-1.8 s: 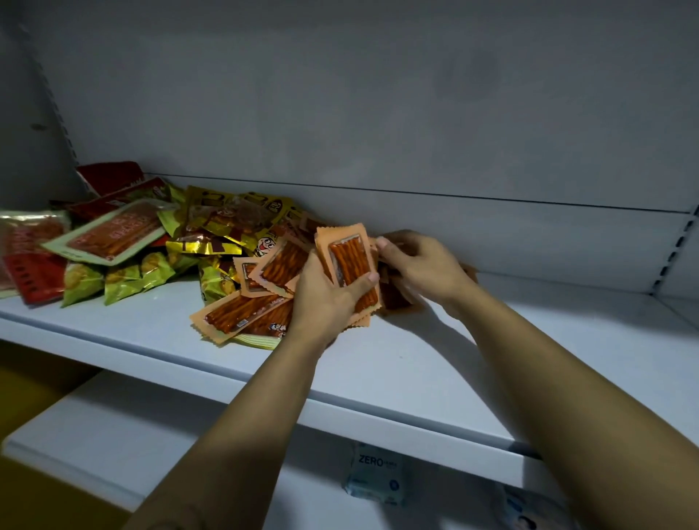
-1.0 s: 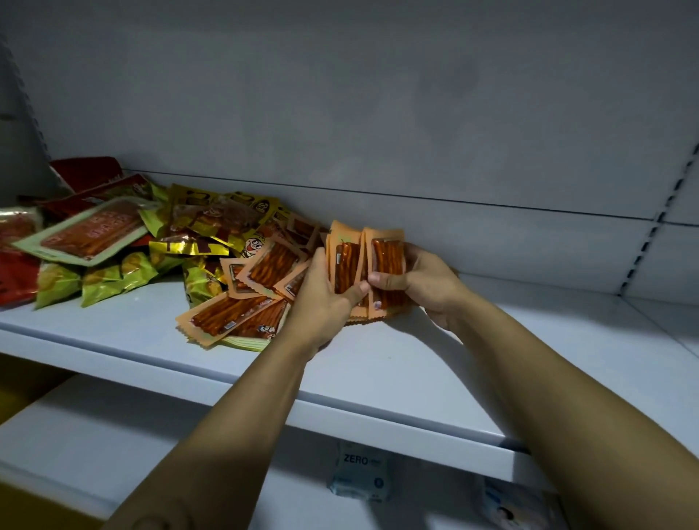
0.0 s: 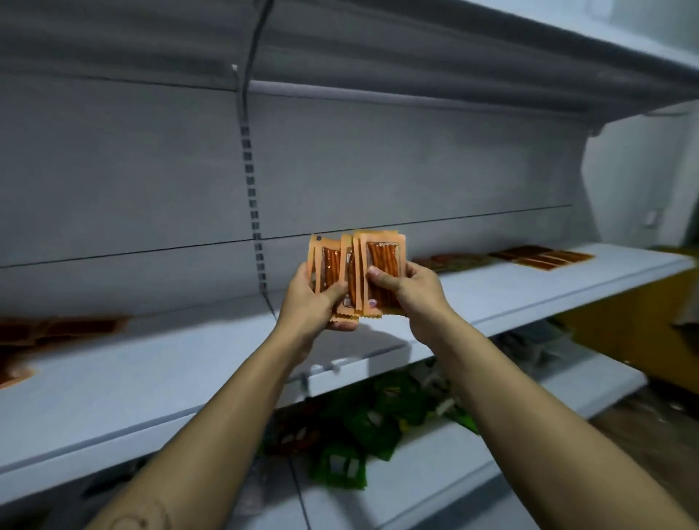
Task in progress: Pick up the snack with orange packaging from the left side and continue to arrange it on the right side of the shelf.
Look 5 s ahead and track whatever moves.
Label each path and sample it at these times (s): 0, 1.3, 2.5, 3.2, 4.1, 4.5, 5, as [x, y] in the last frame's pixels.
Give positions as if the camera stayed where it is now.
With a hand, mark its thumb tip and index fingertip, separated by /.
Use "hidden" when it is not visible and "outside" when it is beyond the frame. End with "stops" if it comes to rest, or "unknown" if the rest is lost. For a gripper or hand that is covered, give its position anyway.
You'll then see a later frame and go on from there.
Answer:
stack of orange snack packets: [333, 273] [589, 213] [569, 235] [561, 236] [542, 237] [543, 234] [535, 229]
orange snack packet: [382, 273] [623, 214] [600, 269] [608, 272] stops
left hand: [342, 280]/[336, 266] [608, 218]/[600, 211] [576, 238]/[562, 232] [569, 238]/[553, 235] [548, 239]/[535, 234] [549, 235]/[537, 232] [541, 231]/[535, 229]
right hand: [369, 271]/[372, 268] [620, 210]/[621, 209] [610, 259]/[593, 250] [606, 262]/[594, 259] [555, 250]/[541, 247] [561, 249]/[548, 246] [541, 248]/[530, 248]

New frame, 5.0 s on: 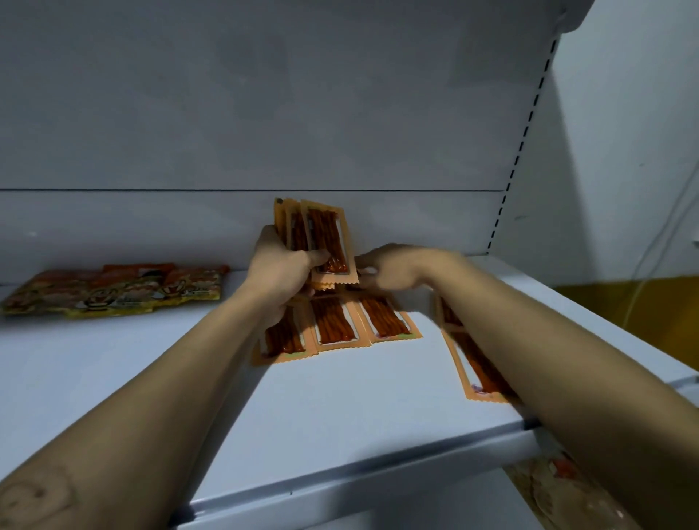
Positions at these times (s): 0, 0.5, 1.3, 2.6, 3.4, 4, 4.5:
stack of orange snack packets: [318, 242] [313, 240] [299, 235] [324, 242] [352, 262] stops
orange snack packet: [449, 313] [449, 313] [449, 313] [449, 313] [474, 306] [469, 304] [468, 303]
orange snack packet: [386, 317] [386, 317] [386, 317] [386, 317] [386, 317] [386, 317] [428, 314]
orange snack packet: [360, 282] [392, 272] hidden hidden [405, 273] stops
left hand: [325, 249]/[323, 239] [320, 247]/[320, 237] [306, 243]/[300, 233] [333, 252]/[327, 241] [361, 275]/[337, 254] [361, 276]/[336, 249] [357, 274]/[332, 250]
right hand: [354, 281]/[349, 274] [407, 274]/[391, 275] [358, 277]/[347, 283] [378, 283]/[378, 280] [448, 301]/[454, 287] [477, 308]/[464, 296] [421, 321]/[414, 303]

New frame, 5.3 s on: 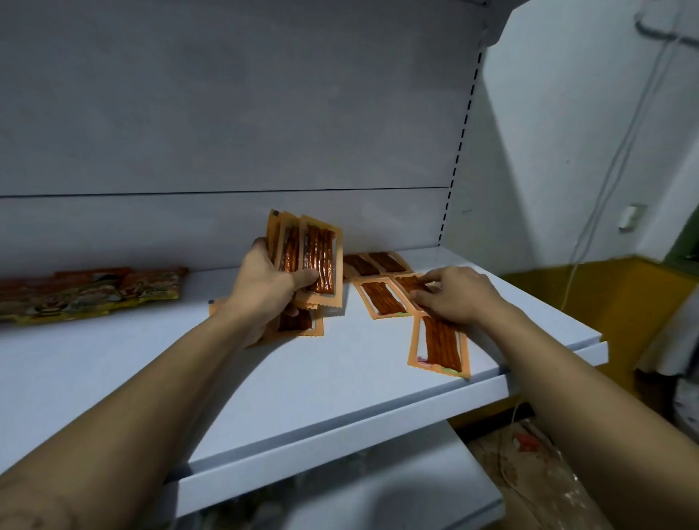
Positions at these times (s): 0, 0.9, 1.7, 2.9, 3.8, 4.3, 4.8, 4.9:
stack of orange snack packets: [308, 258] [257, 228] [210, 246] [221, 291] [265, 281] [272, 285] [308, 296] [307, 284]
orange snack packet: [440, 345] [440, 345] [440, 345] [308, 372] [318, 371] stops
orange snack packet: hidden hidden hidden hidden hidden [376, 306] [375, 353] [375, 353]
orange snack packet: [297, 320] [334, 300] [340, 299] stops
orange snack packet: [241, 326] [241, 326] [288, 308] [306, 308] stops
left hand: [317, 268]/[293, 246] [259, 240]/[252, 232] [207, 258]/[203, 249] [233, 304]/[226, 296] [277, 291]/[267, 283] [298, 290]/[291, 283] [329, 308]/[321, 292] [361, 303]/[342, 284]
right hand: [407, 289]/[418, 277] [333, 307]/[332, 308] [285, 320]/[290, 303] [284, 375]/[290, 338] [300, 345]/[306, 315] [382, 302]/[384, 276] [373, 284]/[374, 268] [366, 280]/[368, 265]

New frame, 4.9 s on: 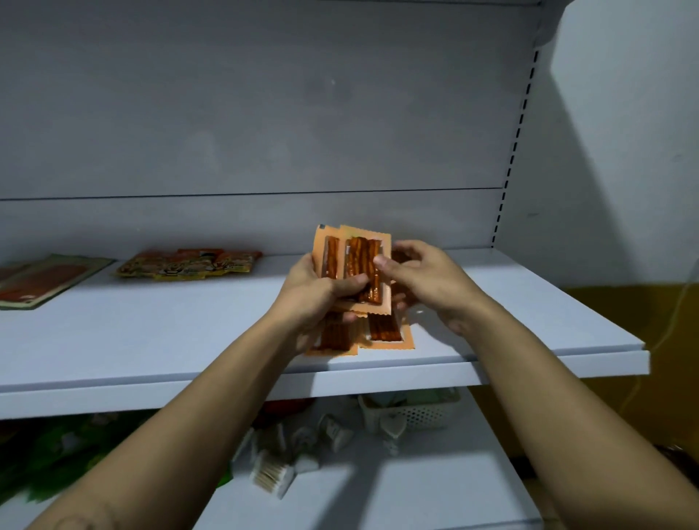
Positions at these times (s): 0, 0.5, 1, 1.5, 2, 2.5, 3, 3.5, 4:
stack of orange snack packets: [331, 262] [372, 301] [395, 249] [406, 284] [397, 233] [341, 217] [338, 256] stops
orange snack packet: [366, 270] [436, 320] stops
orange snack packet: hidden hidden [431, 260] [489, 316] [482, 314] stops
left hand: [366, 278]/[355, 263] [377, 307]/[384, 307] [435, 278]/[423, 263] [414, 286]/[416, 272] [402, 239]/[401, 237] [334, 227]/[325, 226] [329, 254]/[340, 252] [347, 316]/[370, 276] [358, 338]/[367, 303]
right hand: [373, 260]/[384, 251] [424, 311]/[436, 282] [432, 261]/[434, 262] [483, 302]/[486, 304] [407, 243]/[415, 226] [341, 220]/[348, 218] [343, 254]/[354, 256] [374, 293]/[384, 264] [391, 326]/[391, 302]

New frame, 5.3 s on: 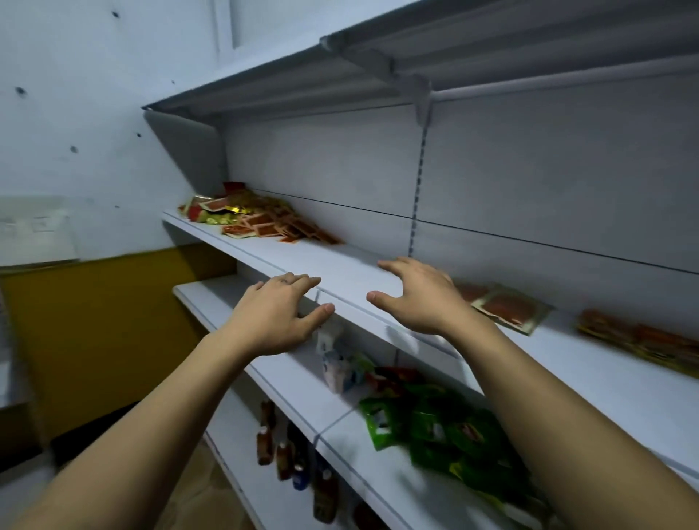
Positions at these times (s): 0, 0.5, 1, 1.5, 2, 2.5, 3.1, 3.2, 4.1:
bunch of orange snack packets: hidden hidden hidden [311, 231] [311, 230] [301, 222] [296, 227] stops
left hand: [334, 303]/[320, 274] [254, 259]/[243, 242] [263, 233]/[258, 222] [279, 228]/[277, 220] [302, 231]/[305, 220] [301, 218]/[294, 222] [300, 233]/[302, 225] stops
right hand: [367, 291]/[378, 259] [272, 250]/[281, 230] [279, 232]/[290, 225] [292, 234]/[301, 231] [309, 237]/[324, 238] [308, 231]/[305, 235] [302, 227]/[308, 235] [287, 231]/[294, 236] [298, 231]/[298, 226]

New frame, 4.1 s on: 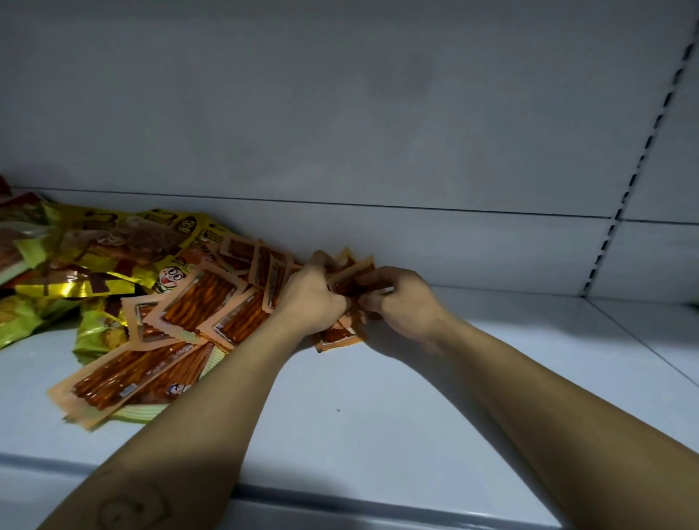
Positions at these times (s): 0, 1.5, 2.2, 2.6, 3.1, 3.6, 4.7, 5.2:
bunch of orange snack packets: [352, 282] [375, 285] [379, 273] [372, 259] [396, 269] [402, 269] [388, 273] [389, 271]
left hand: [347, 297]/[336, 267] [340, 287]/[332, 263] [348, 288]/[345, 256] [353, 263]/[361, 243] [349, 310]/[300, 277] [333, 300]/[315, 270] [338, 300]/[332, 283] [352, 301]/[348, 284]
right hand: [361, 299]/[354, 286] [373, 284]/[372, 285] [381, 270]/[374, 267] [379, 258]/[363, 259] [400, 259]/[388, 264] [395, 262]/[397, 262] [377, 267]/[380, 264] [377, 263]/[381, 261]

